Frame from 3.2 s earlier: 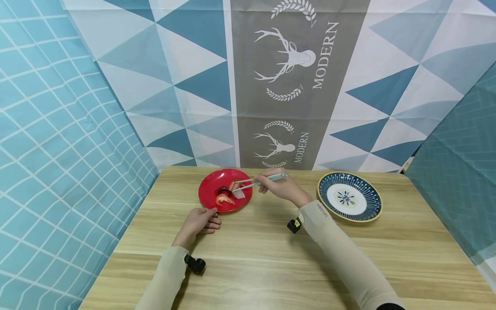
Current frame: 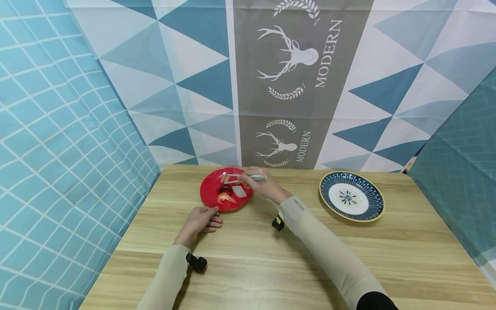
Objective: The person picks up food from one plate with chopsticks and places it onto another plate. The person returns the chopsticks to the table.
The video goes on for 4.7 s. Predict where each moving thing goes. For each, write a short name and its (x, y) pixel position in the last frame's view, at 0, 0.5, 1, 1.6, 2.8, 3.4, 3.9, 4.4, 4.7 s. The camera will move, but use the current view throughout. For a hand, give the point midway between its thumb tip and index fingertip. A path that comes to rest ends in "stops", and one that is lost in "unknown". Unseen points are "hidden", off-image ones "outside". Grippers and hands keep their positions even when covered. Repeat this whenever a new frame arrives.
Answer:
pale green chopsticks: (245, 178) (244, 179) (245, 180) (245, 180) (254, 182) (259, 186) (267, 190) (273, 195) (278, 195)
right hand: (234, 181) (234, 182) (235, 183) (236, 182) (245, 181) (251, 186) (258, 188) (266, 193) (271, 194)

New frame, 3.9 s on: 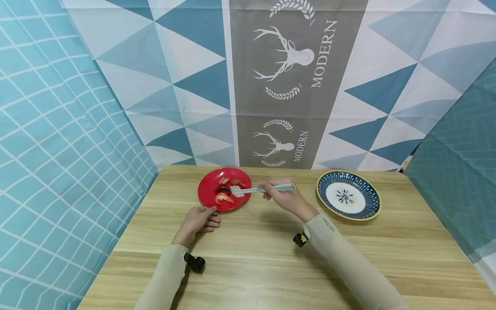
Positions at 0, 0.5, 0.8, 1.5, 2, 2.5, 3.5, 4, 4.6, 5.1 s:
pale green chopsticks: (264, 189) (270, 194) (275, 195) (287, 197) (294, 198) (302, 202) (317, 204) (323, 205) (329, 206) (331, 210)
right hand: (255, 188) (263, 192) (268, 194) (280, 196) (286, 198) (293, 201) (310, 202) (315, 203) (320, 207) (321, 210)

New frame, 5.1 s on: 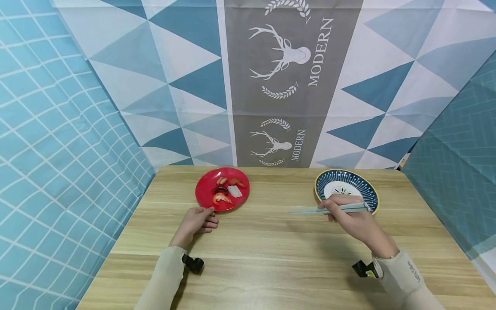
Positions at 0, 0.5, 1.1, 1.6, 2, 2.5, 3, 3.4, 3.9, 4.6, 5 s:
pale green chopsticks: (329, 209) (327, 214) (325, 217) (322, 217) (319, 219) (312, 224) (308, 224) (299, 232) (294, 232) stops
right hand: (319, 210) (318, 214) (315, 215) (311, 216) (310, 220) (300, 227) (292, 229) (284, 236) (282, 242) stops

